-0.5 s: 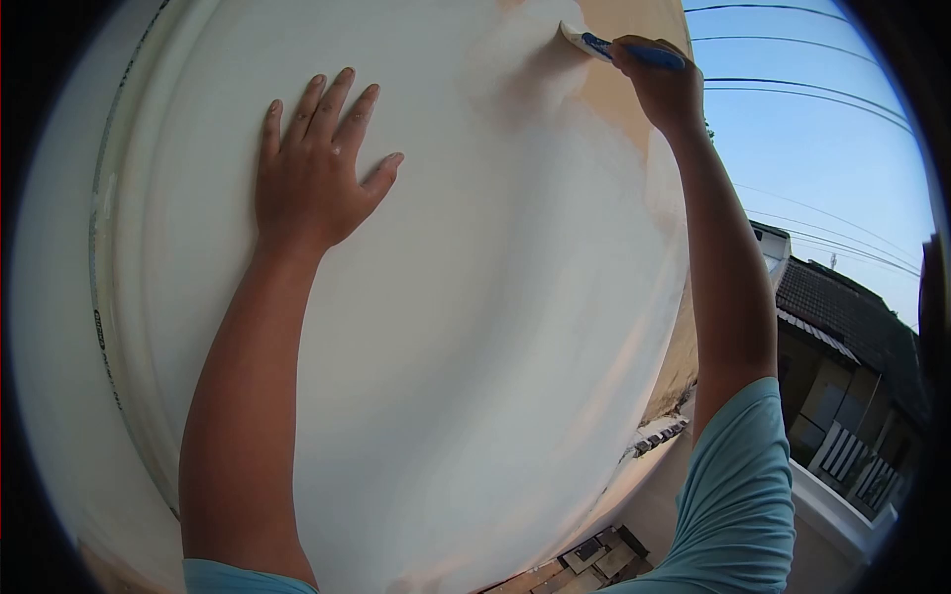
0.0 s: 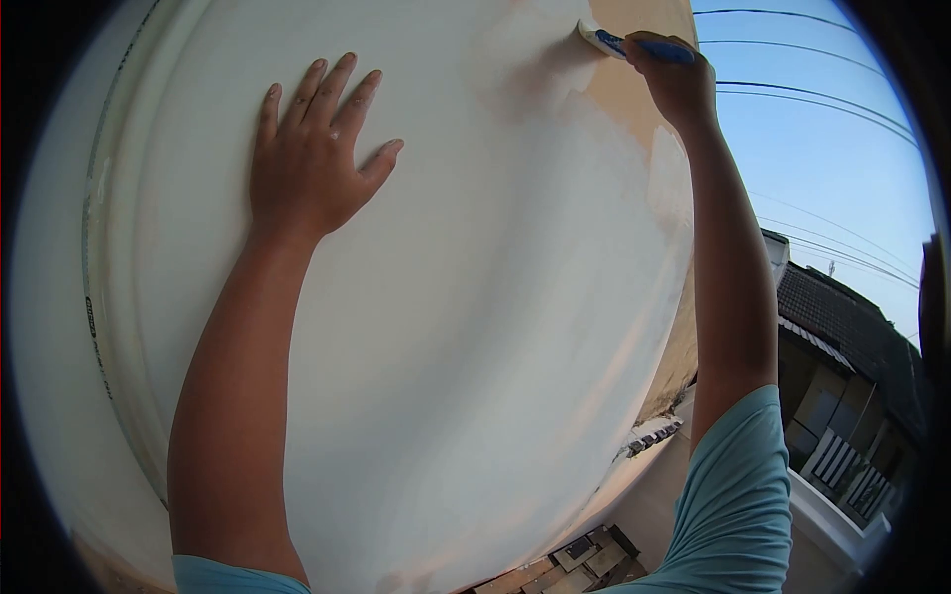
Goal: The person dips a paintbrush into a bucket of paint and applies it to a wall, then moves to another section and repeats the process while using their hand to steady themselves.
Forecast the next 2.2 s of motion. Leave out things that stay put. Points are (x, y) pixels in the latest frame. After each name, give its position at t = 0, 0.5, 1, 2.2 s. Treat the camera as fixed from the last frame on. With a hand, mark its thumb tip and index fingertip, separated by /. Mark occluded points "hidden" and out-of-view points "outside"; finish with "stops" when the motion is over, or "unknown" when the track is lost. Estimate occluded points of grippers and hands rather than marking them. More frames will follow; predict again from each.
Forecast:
paintbrush with blue handle: (624, 46) (635, 59) (588, 39) (613, 6)
right hand: (630, 46)/(637, 48) (648, 45)/(650, 45) (603, 22)/(602, 28) outside

